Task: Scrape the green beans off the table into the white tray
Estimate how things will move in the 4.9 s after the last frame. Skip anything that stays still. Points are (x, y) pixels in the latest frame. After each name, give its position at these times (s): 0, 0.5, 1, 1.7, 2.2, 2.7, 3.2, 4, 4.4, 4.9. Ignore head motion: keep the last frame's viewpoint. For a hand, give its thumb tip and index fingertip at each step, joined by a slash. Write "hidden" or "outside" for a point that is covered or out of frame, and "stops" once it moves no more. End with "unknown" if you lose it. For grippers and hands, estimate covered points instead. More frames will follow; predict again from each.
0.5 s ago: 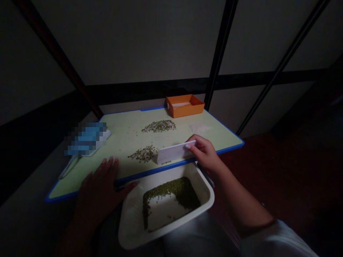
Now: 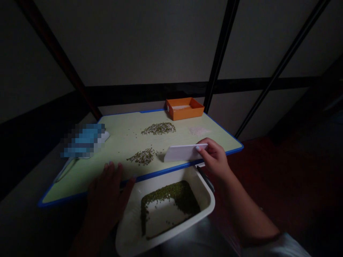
white plastic scraper card: (184, 153) (181, 148) (178, 142) (177, 143) (176, 145) (177, 146) (175, 143) stops
left hand: (128, 178)/(119, 167) (135, 177)/(122, 164) stops
right hand: (195, 146)/(197, 149) (190, 141)/(191, 140) (187, 134)/(189, 134) (185, 135)/(186, 135) (184, 137)/(185, 136) (185, 137)/(186, 137) (183, 135)/(184, 135) stops

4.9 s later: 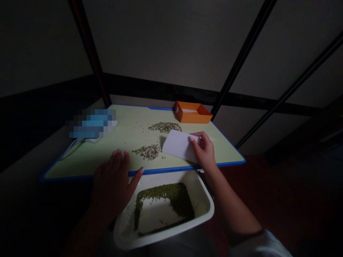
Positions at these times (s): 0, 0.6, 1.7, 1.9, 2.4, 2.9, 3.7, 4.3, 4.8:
white plastic scraper card: (181, 146) (179, 143) (180, 146) (179, 148) (183, 148) (178, 147) (197, 140) (153, 180) (165, 150)
left hand: (140, 170)/(127, 155) (140, 170)/(127, 155) (140, 170)/(128, 155) (140, 170)/(128, 155) (140, 170)/(128, 155) (139, 169)/(128, 155) (132, 169)/(129, 155) (127, 175)/(129, 154) (129, 171)/(127, 155)
right hand: (190, 138)/(191, 138) (188, 136)/(189, 135) (188, 137)/(190, 137) (187, 139)/(189, 139) (191, 139)/(193, 139) (186, 139)/(188, 138) (212, 137)/(212, 136) (170, 186)/(169, 191) (177, 166)/(168, 152)

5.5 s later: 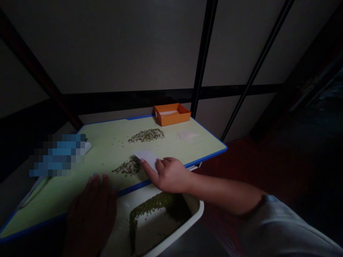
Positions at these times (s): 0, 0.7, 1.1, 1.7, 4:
white plastic scraper card: (147, 158) (160, 138) (166, 124) (139, 155) (165, 142)
right hand: (155, 170)/(142, 161) (175, 151)/(164, 139) (173, 135)/(167, 125) (148, 149)/(142, 139) (167, 135)/(169, 133)

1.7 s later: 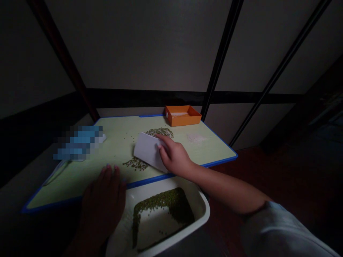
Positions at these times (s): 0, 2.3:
white plastic scraper card: (150, 151) (175, 142)
right hand: (159, 146)/(154, 136) (178, 135)/(179, 134)

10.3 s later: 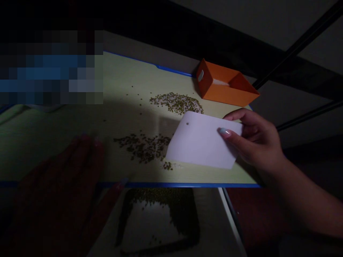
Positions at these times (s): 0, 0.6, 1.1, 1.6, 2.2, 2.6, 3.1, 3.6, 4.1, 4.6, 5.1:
white plastic scraper card: (204, 140) (202, 149) (207, 142) (207, 146) (205, 143) (206, 144) (206, 153) (203, 148) (204, 151) (205, 148) (200, 154)
right hand: (217, 130)/(224, 124) (214, 139)/(219, 135) (218, 133)/(226, 129) (219, 136)/(225, 133) (217, 134)/(223, 128) (217, 134)/(225, 129) (218, 142)/(222, 137) (218, 139)/(223, 134) (218, 142)/(222, 137) (217, 138)/(223, 133) (212, 145)/(218, 139)

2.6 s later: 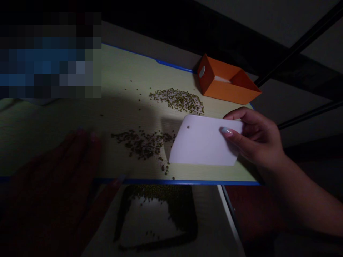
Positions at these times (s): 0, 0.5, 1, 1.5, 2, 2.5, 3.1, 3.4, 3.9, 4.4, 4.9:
white plastic scraper card: (206, 141) (206, 150) (203, 145) (204, 149) (205, 145) (200, 151) (198, 153) (203, 142) (201, 145) (199, 148) (200, 150)
left hand: (114, 183)/(102, 138) (119, 186)/(103, 139) (118, 187)/(101, 140) (118, 189)/(102, 141) (115, 184)/(102, 138) (116, 185)/(102, 138) (113, 182)/(103, 138) unknown
right hand: (218, 131)/(226, 126) (219, 139)/(223, 134) (218, 136)/(223, 131) (219, 139)/(223, 135) (218, 135)/(224, 130) (213, 142)/(219, 136) (213, 147)/(220, 138) (217, 137)/(225, 131) (214, 138)/(222, 132) (214, 141)/(220, 135) (214, 143)/(220, 136)

